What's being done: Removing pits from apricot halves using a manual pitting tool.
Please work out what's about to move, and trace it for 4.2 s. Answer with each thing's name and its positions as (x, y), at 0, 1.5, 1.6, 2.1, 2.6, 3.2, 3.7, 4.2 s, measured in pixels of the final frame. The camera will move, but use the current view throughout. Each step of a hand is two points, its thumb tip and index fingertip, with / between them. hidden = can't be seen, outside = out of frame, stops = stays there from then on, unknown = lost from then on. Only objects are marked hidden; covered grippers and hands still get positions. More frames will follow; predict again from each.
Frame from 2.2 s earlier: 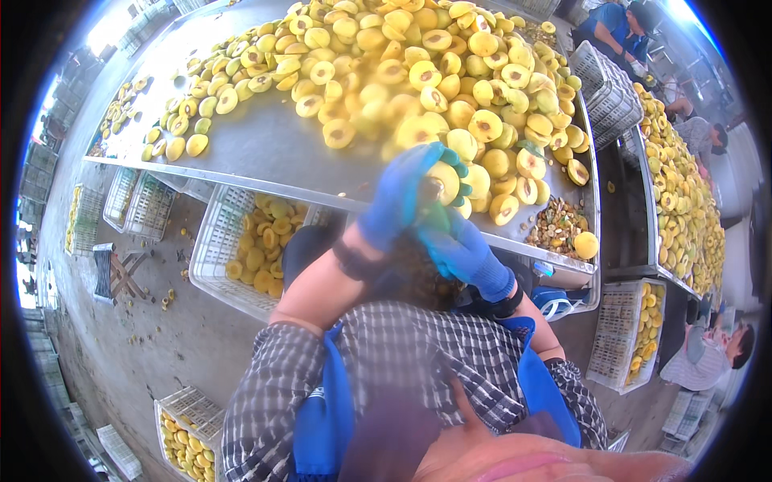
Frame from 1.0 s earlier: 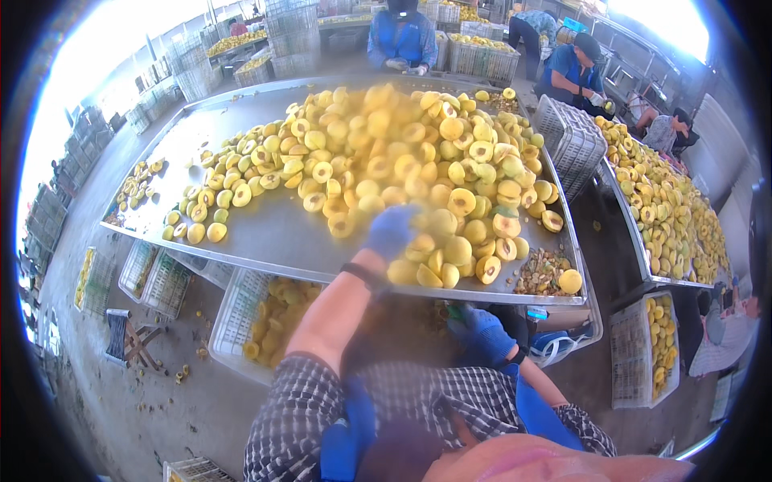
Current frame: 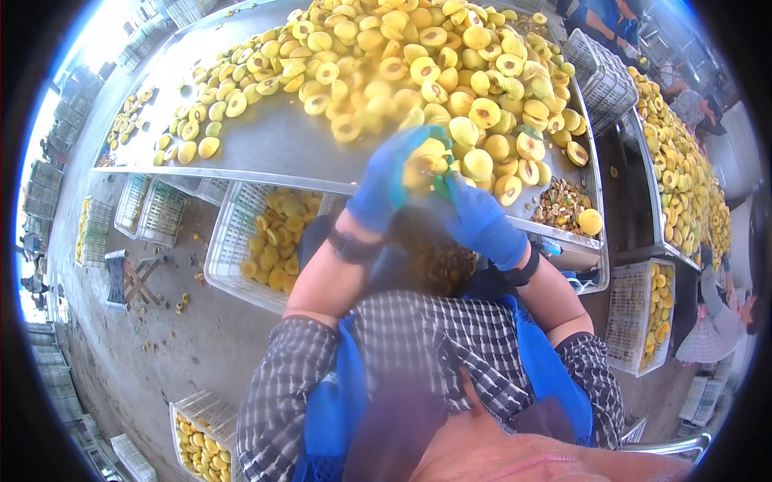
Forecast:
green-handled pitting tool: (439, 182) (481, 190) (501, 202) (495, 180) (439, 151) (429, 183) (430, 187) (429, 197)
yellow apricot half: hidden hidden hidden (466, 185) (406, 160) (416, 164) (424, 166) (428, 175)
left hand: (433, 154)/(436, 128) (418, 136)/(417, 118) (434, 128)/(426, 110) (469, 193)/(469, 138) (415, 151)/(419, 133) (426, 153)/(415, 137) (411, 153)/(413, 139) (428, 159)/(434, 151)
right hand: (447, 202)/(438, 182) (480, 200)/(478, 198) (484, 200)/(481, 197) (484, 190)/(484, 168) (441, 169)/(436, 157) (434, 210)/(438, 178) (435, 200)/(430, 192) (439, 216)/(433, 202)

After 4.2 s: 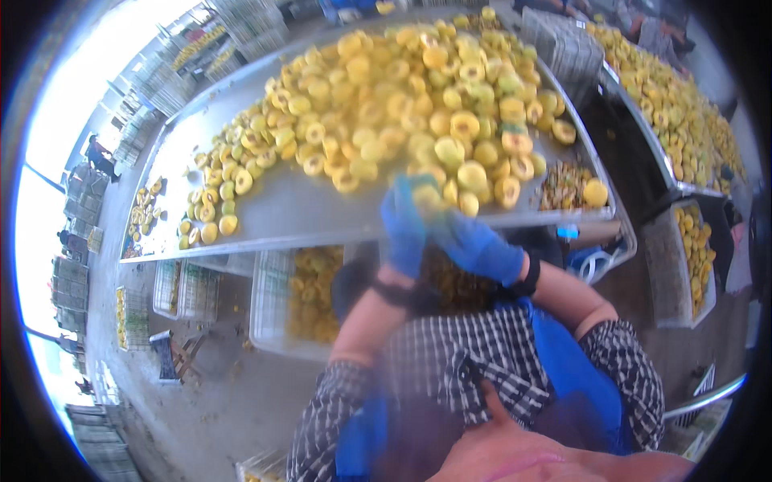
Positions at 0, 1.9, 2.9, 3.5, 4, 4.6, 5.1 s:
green-handled pitting tool: (437, 221) (459, 262) (475, 258) (426, 206) (433, 217) (440, 226) (433, 232)
yellow apricot half: (427, 201) (351, 233) hidden hidden hidden hidden hidden
yellow apricot half: hidden hidden (358, 191) (405, 191) (418, 200) (428, 204) (422, 207)
left hand: (422, 187)/(426, 178) (344, 220)/(341, 207) (356, 182)/(357, 172) (415, 181)/(401, 162) (423, 195)/(415, 170) (425, 196)/(423, 179) (403, 193)/(417, 181)
right hand: (451, 235)/(441, 224) (465, 274)/(456, 261) (480, 263)/(474, 247) (437, 224)/(431, 205) (443, 230)/(430, 214) (448, 242)/(433, 228) (439, 255)/(431, 229)

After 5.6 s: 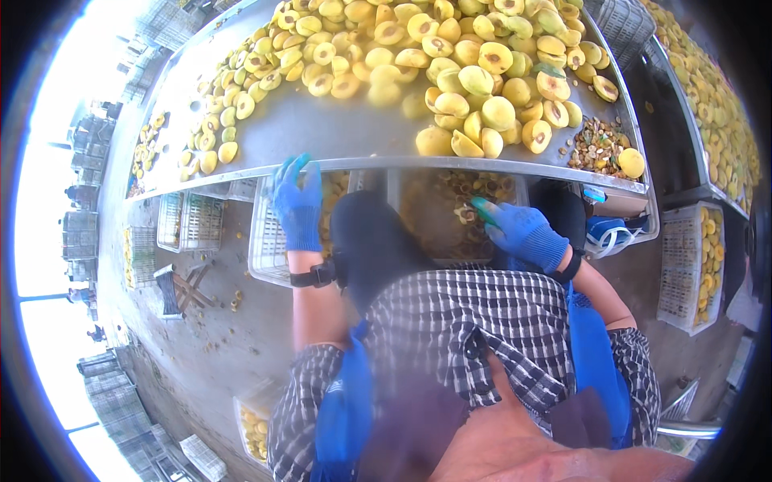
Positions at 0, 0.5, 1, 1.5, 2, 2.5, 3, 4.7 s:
green-handled pitting tool: (479, 208) (477, 216) (455, 138) (464, 141) (460, 152) (463, 166) (445, 170) (492, 209)
yellow apricot half: (415, 106) (417, 112) (420, 120) (449, 124) (438, 138) (438, 157) (432, 145) hidden
left hand: (320, 154)/(312, 145) (431, 111)/(426, 93) (402, 94)/(417, 82) (464, 123)/(444, 88) (439, 122)/(445, 108) (441, 136)/(444, 122) (438, 130)/(438, 115) (352, 136)/(346, 132)
right hand: (493, 225)/(486, 199) (487, 231)/(488, 212) (457, 162)/(466, 142) (462, 167)/(470, 150) (463, 170)/(471, 152) (471, 184)/(470, 161) (451, 184)/(444, 170) (491, 222)/(489, 210)

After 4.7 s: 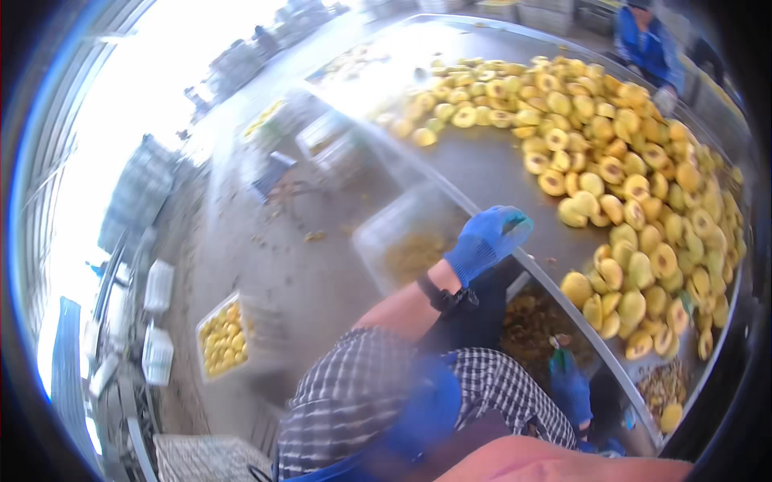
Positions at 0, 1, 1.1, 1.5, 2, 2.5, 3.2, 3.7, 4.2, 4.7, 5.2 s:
green-handled pitting tool: (560, 357) (572, 315) (595, 291) (587, 285) (580, 300) (574, 307) (561, 358) (561, 358) (591, 292) (586, 303) (593, 304)
yellow apricot half: hidden (570, 208) (580, 227) (593, 265) (589, 282) (590, 285) hidden hidden hidden hidden hidden
yellow apricot half: hidden hidden hidden hidden (588, 230) (588, 230) (588, 230) (592, 231) (599, 284) (599, 295) (613, 306)
left hand: (523, 222)/(519, 213) (573, 190)/(592, 185) (579, 196)/(597, 199) (602, 248)/(611, 237) (600, 293)/(608, 248) (603, 276)/(612, 250) (512, 204)/(512, 189) (588, 231)/(595, 213) (588, 238)/(604, 261) (589, 246)/(608, 272) (603, 271)/(614, 277)
right hand: (551, 366)/(557, 356) (569, 327)/(575, 313) (584, 306)/(592, 292) (576, 308)/(600, 287) (568, 315)/(577, 302) (559, 317)/(567, 299) (555, 377)/(569, 356) (555, 373)/(568, 358) (581, 307)/(596, 299) (572, 316)/(592, 307) (578, 320)/(603, 303)

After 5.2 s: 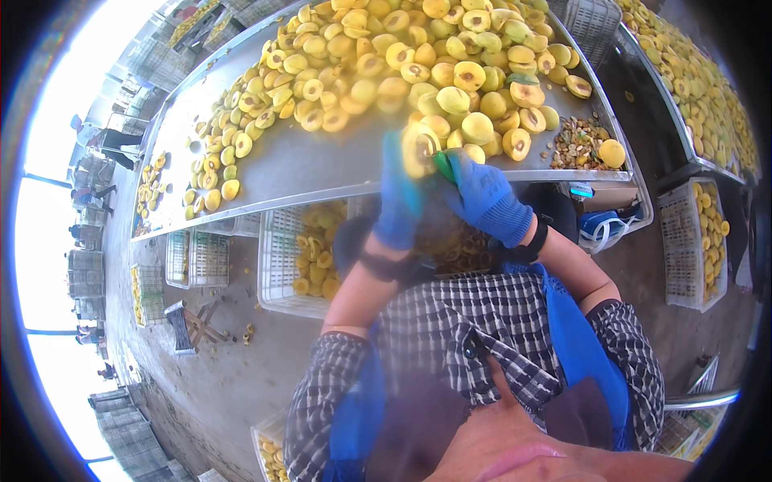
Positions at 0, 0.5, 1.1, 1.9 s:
green-handled pitting tool: (442, 164) (446, 177) (437, 191) (439, 197)
yellow apricot half: (420, 151) (422, 164) (421, 166) (422, 179)
left hand: (411, 137)/(426, 131) (410, 145)/(425, 138) (426, 154)/(426, 139) (417, 149)/(432, 145)
right hand: (444, 186)/(447, 155) (451, 198)/(448, 170) (432, 214)/(423, 192) (434, 210)/(434, 200)

